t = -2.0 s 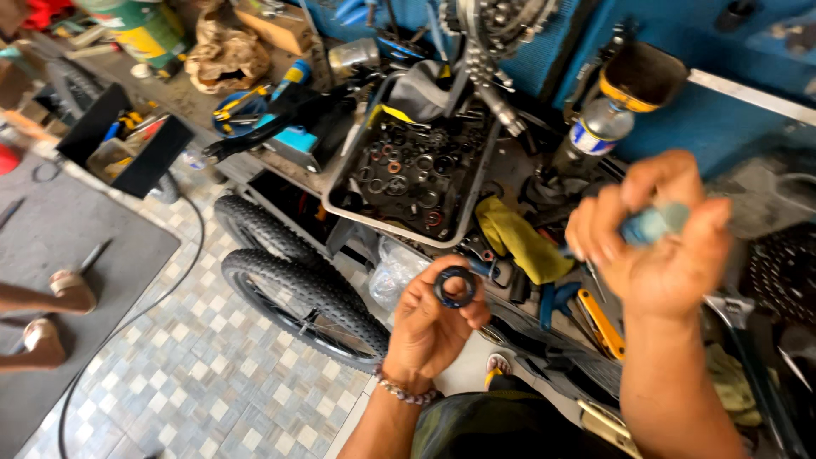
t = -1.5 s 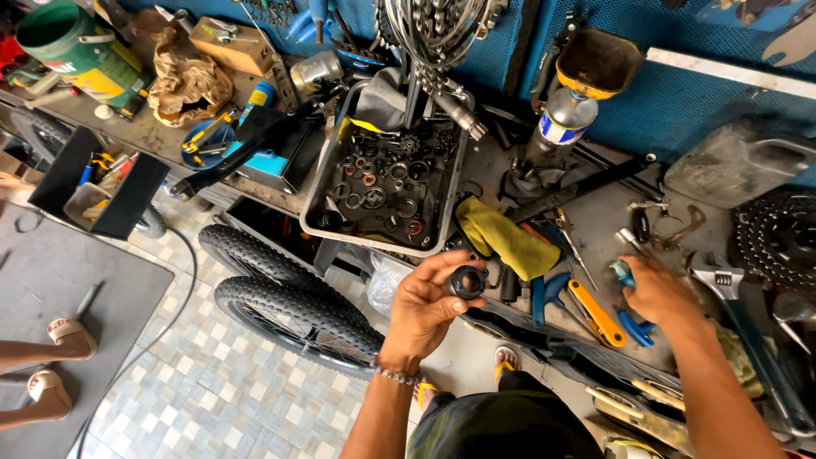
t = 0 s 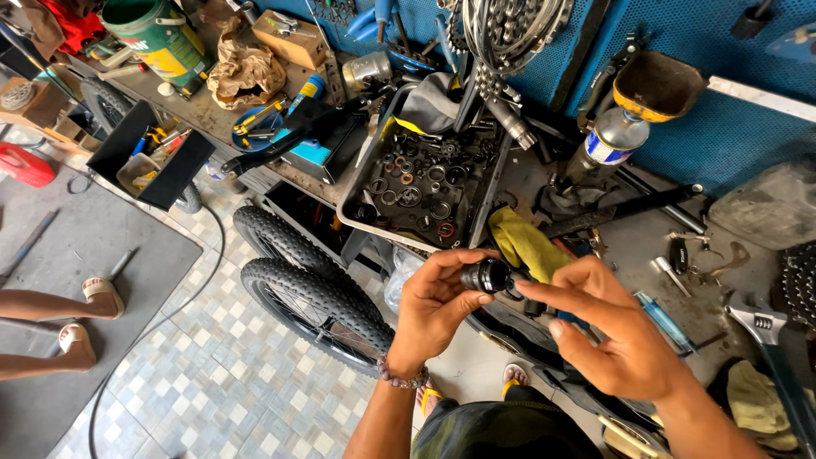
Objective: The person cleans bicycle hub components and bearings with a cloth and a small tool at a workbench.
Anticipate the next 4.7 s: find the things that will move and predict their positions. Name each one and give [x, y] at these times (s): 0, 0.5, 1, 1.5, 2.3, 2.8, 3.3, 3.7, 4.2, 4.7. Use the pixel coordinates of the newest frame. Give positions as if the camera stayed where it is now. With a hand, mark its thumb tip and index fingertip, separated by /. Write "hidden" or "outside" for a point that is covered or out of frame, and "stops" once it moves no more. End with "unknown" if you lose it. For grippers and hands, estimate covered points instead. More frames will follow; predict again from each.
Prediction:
black freehub body: [486, 275] [478, 273] [479, 271] [479, 268] [471, 258] [485, 259] [481, 252] [480, 246] [486, 255] [488, 260]
left hand: [487, 298]/[482, 256] [486, 294]/[479, 251] [485, 289]/[476, 249] [475, 283]/[474, 258] [471, 275]/[459, 252] [484, 279]/[472, 247] [479, 276]/[463, 251] [473, 266]/[461, 257] [481, 272]/[470, 278] [481, 281]/[473, 284]
right hand: [551, 330]/[523, 289] [541, 320]/[510, 286] [542, 302]/[503, 272] [527, 300]/[500, 264] [548, 299]/[535, 253] [534, 295]/[515, 249] [530, 304]/[505, 266] [531, 312]/[512, 257] [547, 296]/[516, 247] [529, 295]/[505, 252]

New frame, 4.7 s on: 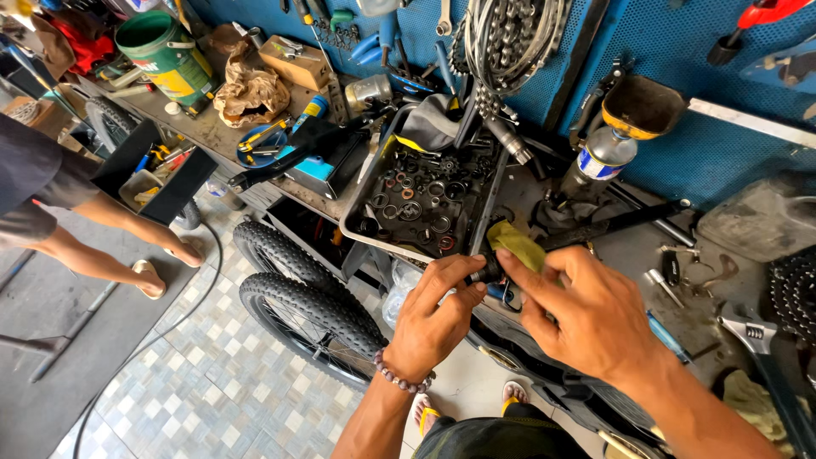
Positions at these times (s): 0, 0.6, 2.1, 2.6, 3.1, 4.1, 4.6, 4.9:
black freehub body: [486, 268] [479, 264] [377, 277] [357, 253] [363, 228] [370, 227] [374, 220] [372, 221]
silver cartridge bearing: hidden hidden hidden hidden [414, 198] [422, 185] [421, 188] [429, 182]
left hand: [480, 288]/[473, 290] [475, 280]/[470, 272] [369, 285]/[368, 271] [355, 261]/[346, 240] [373, 233]/[366, 223] [381, 235]/[366, 216] [382, 231]/[367, 207] [381, 231]/[366, 208]
right hand: [525, 302]/[502, 260] [527, 312]/[495, 274] [426, 355]/[412, 300] [448, 240]/[445, 217] [408, 204]/[410, 189] [419, 191]/[425, 178] [419, 199]/[419, 181] [432, 184]/[433, 186]

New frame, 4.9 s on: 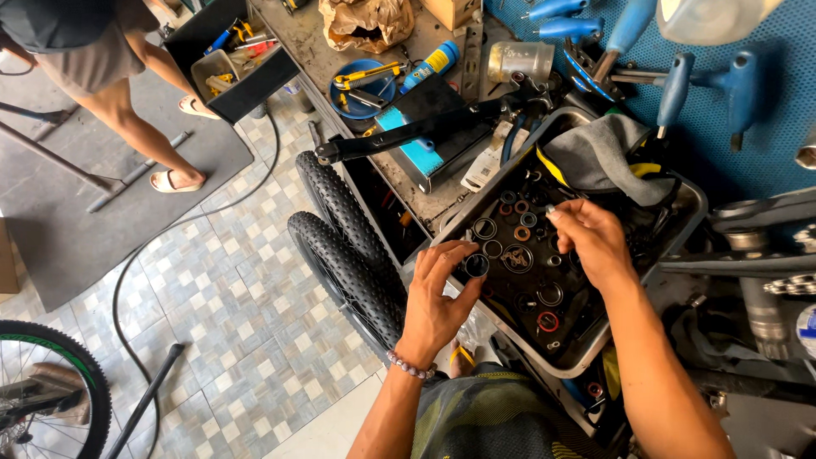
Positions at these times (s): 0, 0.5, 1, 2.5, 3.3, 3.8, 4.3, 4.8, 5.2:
black freehub body: [474, 265] [474, 266] [473, 265] [508, 295] [505, 290] hidden hidden hidden hidden
silver cartridge bearing: [552, 210] [562, 213] [571, 218] [564, 206] hidden hidden hidden [532, 239] [533, 244]
rusty brown cartridge bearing: [522, 233] [522, 233] [522, 233] [522, 233] [519, 231] [517, 233] [526, 232] [522, 246] [523, 259]
left hand: [480, 279]/[474, 249] [481, 279]/[472, 249] [480, 278]/[472, 250] [503, 307]/[506, 280] [508, 303]/[505, 272] [493, 286]/[488, 261] [484, 270]/[480, 251] [514, 252]/[514, 237] [526, 270]/[512, 251]
right hand: [556, 216]/[555, 216] [582, 206]/[566, 216] [595, 202]/[577, 222] [572, 207]/[568, 208] [526, 239]/[527, 225] [520, 243]/[514, 220] [526, 241]/[528, 216] [526, 260]/[523, 226] [528, 264]/[523, 228]

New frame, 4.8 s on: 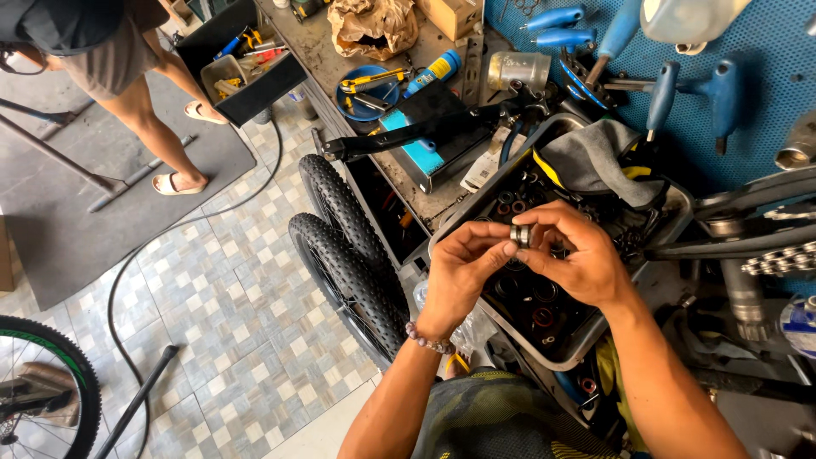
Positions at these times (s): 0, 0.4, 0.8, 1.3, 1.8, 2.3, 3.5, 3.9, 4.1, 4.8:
silver cartridge bearing: [525, 236] [527, 241] [519, 241] [518, 239] [519, 231] [540, 246] [531, 245] [486, 252] [482, 252] [491, 251]
rusty brown cartridge bearing: [515, 235] [517, 243] [510, 243] [475, 248] [474, 238] [460, 253] [480, 243] [456, 239] stops
left hand: [508, 248]/[508, 234] [519, 264]/[506, 244] [515, 266]/[503, 247] [455, 237]/[483, 239] [457, 236]/[471, 239] [437, 229]/[466, 245] [484, 258]/[482, 245] [466, 252]/[461, 241] [466, 251]/[458, 241] [473, 255]/[459, 246]
right hand: [519, 256]/[517, 223] [521, 260]/[517, 225] [516, 264]/[511, 225] [527, 237]/[518, 237] [545, 225]/[525, 232] [561, 219]/[539, 248] [555, 233]/[525, 243] [488, 272]/[499, 250] [489, 269]/[507, 240] [498, 267]/[502, 234]

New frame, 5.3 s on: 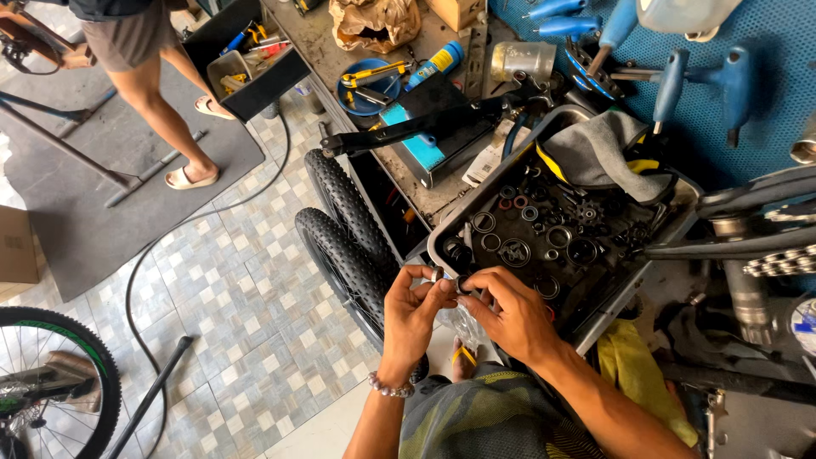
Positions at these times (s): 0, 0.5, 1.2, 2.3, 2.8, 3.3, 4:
black freehub body: hidden hidden hidden [509, 283] [504, 278] [547, 247] [517, 231]
silver cartridge bearing: [462, 284] [484, 279] [511, 270] [508, 279] [504, 276] [545, 243] hidden
rusty brown cartridge bearing: [437, 274] [453, 275] [477, 276] [465, 255] hidden hidden hidden
left hand: [445, 281]/[438, 277] [481, 293]/[475, 281] [480, 292]/[462, 263] [458, 257]/[464, 239] [507, 222]/[509, 213] [530, 230]/[521, 214] [516, 246]/[511, 207]
right hand: [465, 301]/[471, 285] [497, 280]/[488, 285] [526, 272]/[511, 257] [507, 290]/[505, 266] [500, 289]/[501, 262] [537, 262]/[542, 230] [530, 238]/[522, 220]

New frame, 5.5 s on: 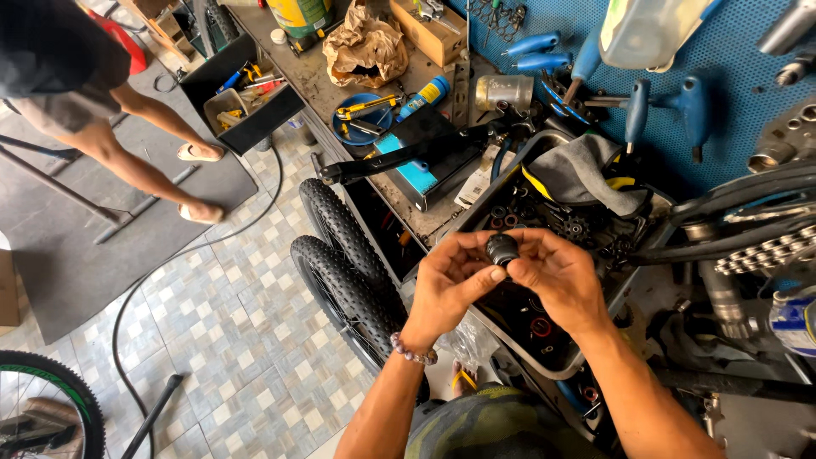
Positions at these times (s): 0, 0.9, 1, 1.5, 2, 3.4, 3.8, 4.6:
black freehub body: [502, 249] [559, 399] [563, 425] outside outside [559, 380] [473, 316] [497, 302]
left hand: [500, 276]/[496, 237] [545, 420]/[558, 381] [552, 446]/[567, 406] outside outside [570, 402]/[583, 380] [482, 324]/[492, 328] [505, 310]/[516, 315]
right hand: [512, 269]/[506, 241] [551, 425]/[566, 388] [561, 451]/[572, 413] outside outside [576, 383]/[579, 368] [528, 245]/[537, 236] [566, 266]/[587, 264]

